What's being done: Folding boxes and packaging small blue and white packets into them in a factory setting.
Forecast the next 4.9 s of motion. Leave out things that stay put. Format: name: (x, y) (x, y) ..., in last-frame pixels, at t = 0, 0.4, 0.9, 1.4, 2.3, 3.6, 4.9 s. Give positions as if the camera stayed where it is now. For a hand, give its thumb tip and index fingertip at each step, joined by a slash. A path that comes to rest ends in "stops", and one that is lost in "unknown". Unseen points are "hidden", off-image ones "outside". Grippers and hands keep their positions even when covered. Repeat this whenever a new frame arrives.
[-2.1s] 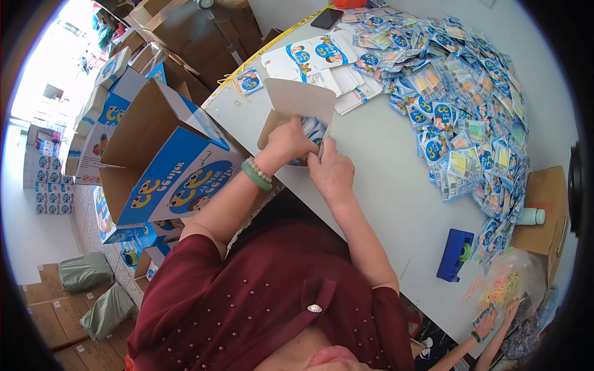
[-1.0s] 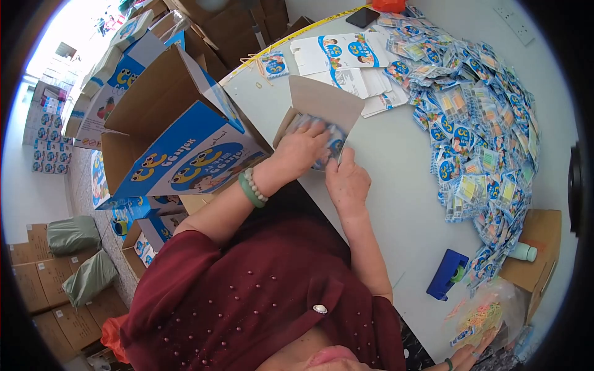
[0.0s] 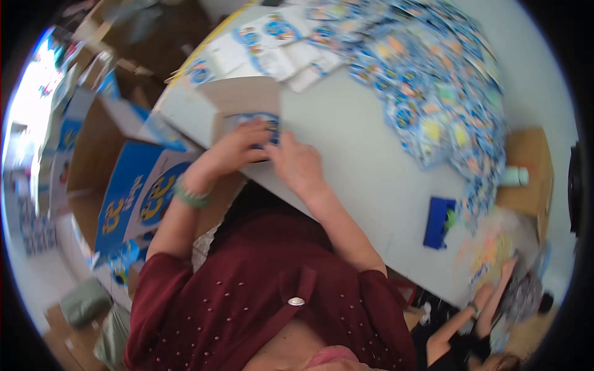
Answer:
small white cardboard box with flip lid: (247, 121) (245, 121) (232, 107) stops
bunch of blue and white packets: (254, 133) (256, 134) (242, 122) stops
stack of blue and white packets with yellow contents: hidden hidden hidden hidden hidden (323, 167) (325, 180)
left hand: (263, 157)/(270, 133) (261, 160)/(270, 134) (248, 139)/(246, 118) (333, 169)/(333, 153) (324, 170)/(322, 170) (325, 157)/(333, 154) (333, 177)/(336, 168)
right hand: (270, 148)/(284, 146) (418, 136)/(438, 130) (361, 194)/(372, 170) (364, 182)/(374, 175) (364, 146)/(360, 137) (395, 141)/(390, 130) (376, 155)/(386, 133)

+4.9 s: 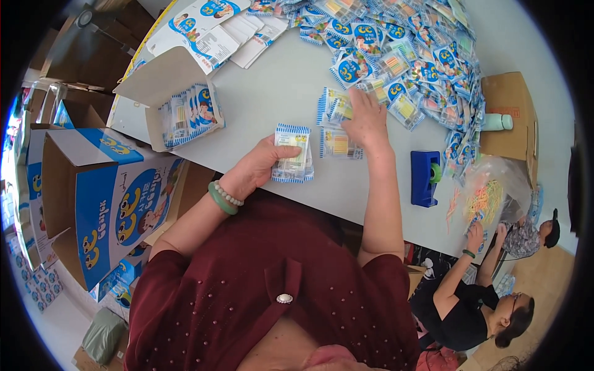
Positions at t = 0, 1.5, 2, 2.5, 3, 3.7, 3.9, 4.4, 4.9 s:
stack of blue and white packets with yellow contents: (292, 154) (289, 149) (290, 150) (287, 153) (294, 159) (296, 149) (293, 147) (277, 142) (286, 144)
blue and white packet with orange and yellow contents: (340, 144) (340, 144) (340, 144) (340, 144) (340, 144) (340, 144) (340, 144) (340, 144) (337, 164)
left hand: (300, 149)/(302, 138) (293, 143)/(297, 133) (294, 143)/(297, 134) (289, 144)/(295, 134) (295, 149)/(308, 141) (299, 140)/(300, 128) (294, 137)/(296, 125) (281, 133)/(285, 124) (294, 141)/(293, 128)
right hand: (343, 117)/(351, 92) (386, 135)/(391, 133) (376, 140)/(388, 133) (344, 103)/(344, 92) (374, 138)/(393, 132) (322, 150)/(323, 131) (314, 146)/(322, 130) (360, 124)/(369, 119) (343, 159)/(348, 153)

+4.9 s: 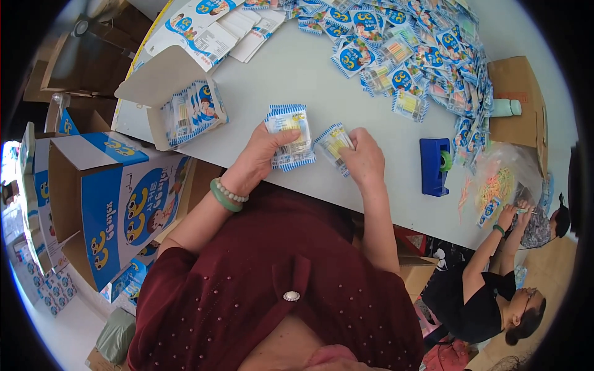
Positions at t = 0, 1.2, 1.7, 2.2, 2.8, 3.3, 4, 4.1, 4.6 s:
stack of blue and white packets with yellow contents: (290, 137) (265, 135) (257, 136) (261, 141) (265, 145) (275, 141) (276, 118) (276, 128) (275, 145)
left hand: (297, 134)/(296, 120) (247, 116)/(270, 115) (234, 129)/(260, 121) (242, 138)/(268, 126) (248, 142)/(273, 128) (256, 141)/(278, 135) (261, 115)/(281, 100) (265, 121)/(286, 104) (255, 146)/(280, 127)
right hand: (349, 150)/(354, 144) (338, 134)/(359, 114) (337, 139)/(346, 125) (326, 91)/(334, 72) (343, 68)/(335, 62) (336, 73)/(339, 55) (316, 88)/(310, 74) (313, 108)/(308, 93) (307, 148)/(301, 125)

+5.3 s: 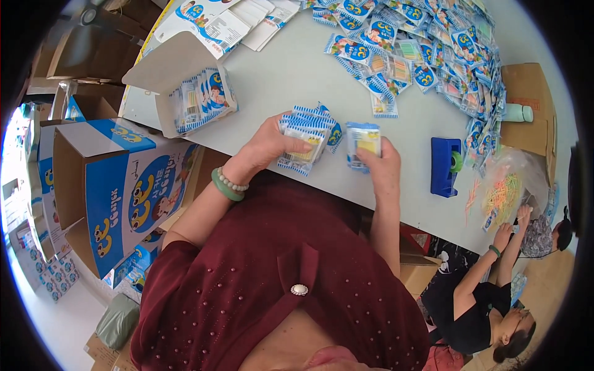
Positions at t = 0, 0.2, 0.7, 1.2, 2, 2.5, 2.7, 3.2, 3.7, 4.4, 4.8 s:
stack of blue and white packets with yellow contents: (304, 140) (301, 147) (296, 138) (277, 123) (245, 109) (191, 101) (211, 97) (208, 97) (205, 99) stops
left hand: (310, 150)/(314, 124) (302, 167)/(310, 135) (308, 146)/(312, 119) (287, 116)/(291, 105) (249, 112)/(241, 82) (189, 91)/(182, 74) (210, 94)/(190, 76) (219, 98)/(179, 80) (201, 96)/(186, 79) (201, 114)/(195, 117) (191, 105)/(188, 111)
right hand: (354, 153)/(358, 139) (354, 159)/(346, 127) (341, 139)/(342, 114) (330, 132)/(326, 107) (263, 124)/(261, 96) (234, 110)/(239, 91) (236, 116)/(241, 96) (224, 113)/(218, 92) (220, 114)/(218, 107) (217, 116)/(205, 104) (219, 114)/(209, 105)

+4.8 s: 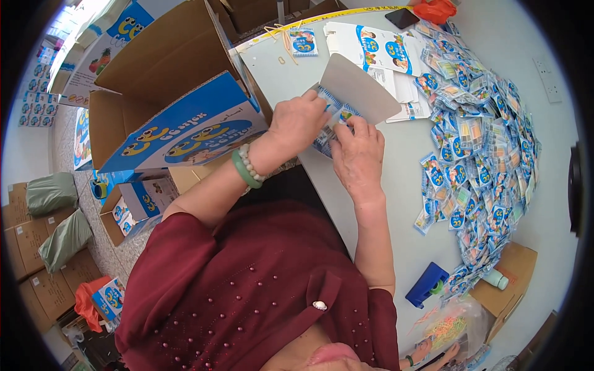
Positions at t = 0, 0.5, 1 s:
left hand: (322, 113)/(315, 115) (327, 108)/(323, 106) (331, 139)/(317, 134)
right hand: (338, 142)/(338, 131) (346, 143)/(345, 128) (364, 141)/(364, 135)

